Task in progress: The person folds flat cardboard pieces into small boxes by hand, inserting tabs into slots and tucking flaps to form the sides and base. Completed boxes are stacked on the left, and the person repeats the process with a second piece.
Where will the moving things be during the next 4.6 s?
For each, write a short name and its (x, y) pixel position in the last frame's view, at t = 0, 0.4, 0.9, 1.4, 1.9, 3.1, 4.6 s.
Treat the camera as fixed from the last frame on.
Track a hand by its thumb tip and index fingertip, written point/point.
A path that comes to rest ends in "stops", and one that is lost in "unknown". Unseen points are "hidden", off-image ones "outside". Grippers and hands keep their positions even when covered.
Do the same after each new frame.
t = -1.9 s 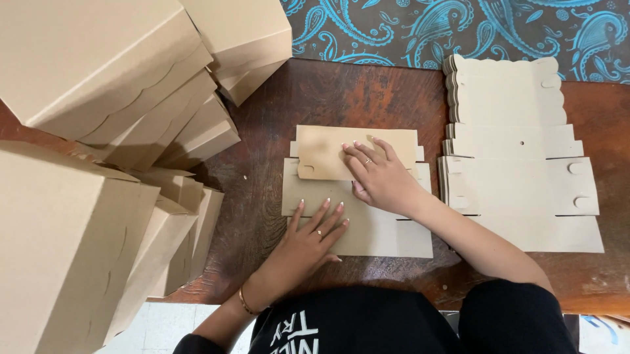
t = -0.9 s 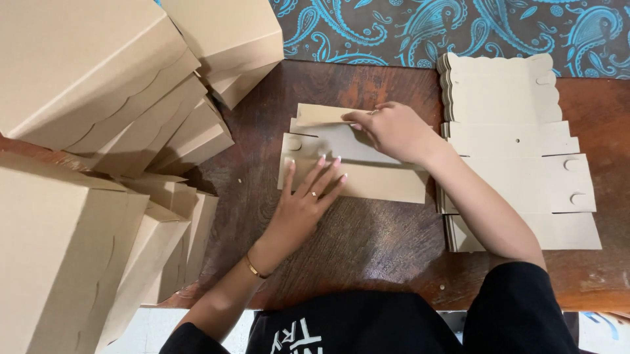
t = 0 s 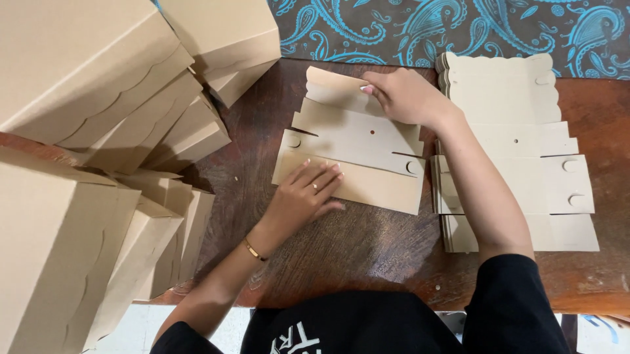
scalloped cardboard box blank: (352, 148) (355, 145) (361, 154) (359, 151) (353, 142) (358, 165) (361, 170)
left hand: (344, 207)/(343, 179) (352, 190)/(345, 178) (381, 151)/(354, 131) (366, 146)/(349, 127) (375, 150)/(348, 140) (341, 230)/(348, 232) (325, 91)/(295, 62)
right hand: (368, 87)/(369, 92) (368, 79)/(381, 86) (357, 109)/(365, 117) (359, 107)/(366, 113) (354, 90)/(372, 93) (384, 84)/(375, 80) (401, 85)/(417, 87)

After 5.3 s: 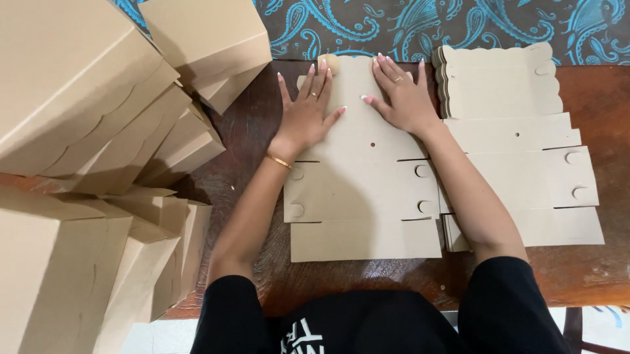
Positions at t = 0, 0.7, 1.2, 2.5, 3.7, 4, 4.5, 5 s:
scalloped cardboard box blank: (360, 160) (356, 158) (356, 158) (351, 149) (352, 138) (351, 136) stops
left hand: (344, 108)/(329, 71) (340, 106)/(325, 69) (338, 105)/(324, 68) (358, 116)/(325, 76) (317, 139)/(296, 93) (309, 154)/(293, 106) (307, 134)/(299, 71) (348, 111)/(317, 66)
right hand: (366, 97)/(374, 62) (365, 99)/(390, 58) (393, 71)/(384, 91) (395, 67)/(412, 87) (381, 113)/(376, 117) (388, 105)/(382, 112) (394, 103)/(389, 116) (394, 105)/(388, 117)

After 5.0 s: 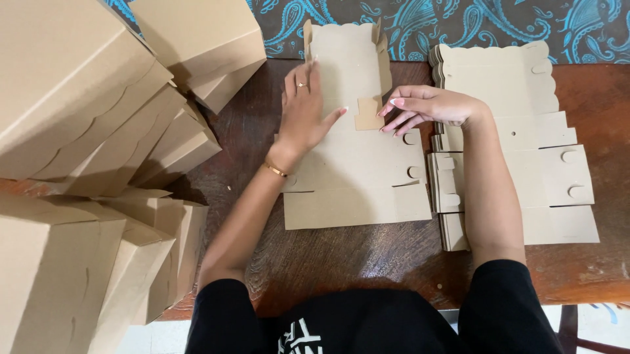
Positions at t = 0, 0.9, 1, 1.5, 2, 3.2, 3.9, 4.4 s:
left hand: (347, 108)/(315, 63) (368, 137)/(351, 90) (368, 137)/(351, 90) (366, 138)/(351, 90) (357, 123)/(351, 90) (326, 188)/(288, 142) (351, 212)/(331, 166) (351, 212)/(333, 166)
right hand: (393, 102)/(387, 114) (404, 108)/(410, 123) (403, 105)/(404, 119) (377, 163)/(375, 141) (349, 193)/(369, 143) (346, 214)/(369, 161) (351, 207)/(366, 162) (372, 191)/(381, 155)

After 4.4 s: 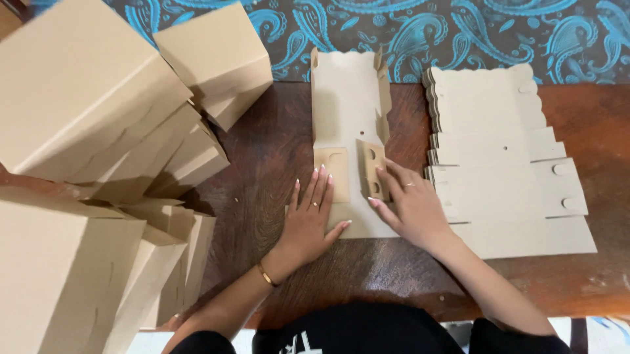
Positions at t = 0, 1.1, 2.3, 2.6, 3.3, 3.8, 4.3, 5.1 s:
left hand: (350, 224)/(333, 180) (348, 223)/(332, 178) (342, 215)/(328, 173) (342, 215)/(329, 173) (305, 188)/(292, 171) (332, 211)/(324, 168) (340, 220)/(340, 180) (340, 220)/(341, 184)
right hand: (371, 203)/(378, 170) (360, 220)/(371, 205) (351, 215)/(351, 178) (352, 213)/(351, 176) (352, 213)/(350, 177) (350, 220)/(348, 182) (340, 226)/(341, 187) (340, 228)/(341, 186)

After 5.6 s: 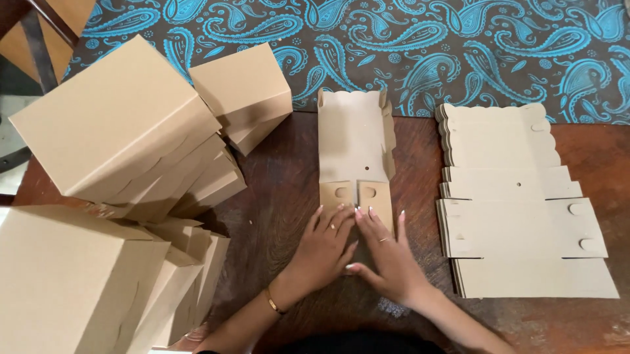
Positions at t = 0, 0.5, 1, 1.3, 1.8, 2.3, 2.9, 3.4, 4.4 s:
scalloped cardboard box blank: (355, 181) (356, 180) (360, 175) (367, 156) (349, 159) (348, 160) (341, 159) (336, 155) (372, 156)
left hand: (356, 244)/(359, 214) (330, 106)/(309, 101) (335, 101)/(325, 80) (376, 92)/(369, 52) (392, 126)/(380, 85) (395, 127)/(388, 87) (395, 130)/(388, 90) (402, 128)/(405, 95) (364, 105)/(341, 51)
right hand: (342, 265)/(357, 213) (394, 119)/(404, 111) (404, 107)/(402, 82) (419, 91)/(419, 70) (397, 106)/(401, 89) (412, 109)/(420, 115) (410, 117)/(414, 119) (402, 116)/(419, 85) (459, 84)/(449, 72)

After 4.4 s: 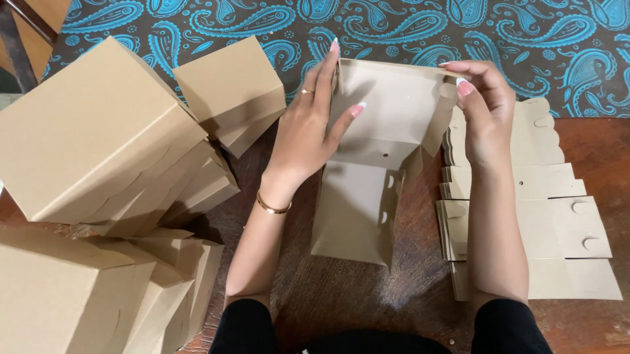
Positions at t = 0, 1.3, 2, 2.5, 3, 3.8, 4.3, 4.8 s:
scalloped cardboard box blank: (369, 160) (388, 189) (384, 187) (382, 184) (377, 183) (384, 196) stops
left hand: (360, 106)/(334, 48) (383, 126)/(366, 115) (376, 119)/(361, 127) (376, 118)/(365, 125) (371, 123)/(360, 125) (377, 128)/(358, 131) (383, 136)/(358, 131) (369, 128)/(350, 127)
right hand: (461, 83)/(451, 69) (398, 118)/(402, 141) (383, 128)/(373, 137) (381, 131)/(375, 144) (373, 131)/(365, 140) (389, 135)/(371, 147) (383, 135)/(380, 144) (371, 129)/(371, 133)

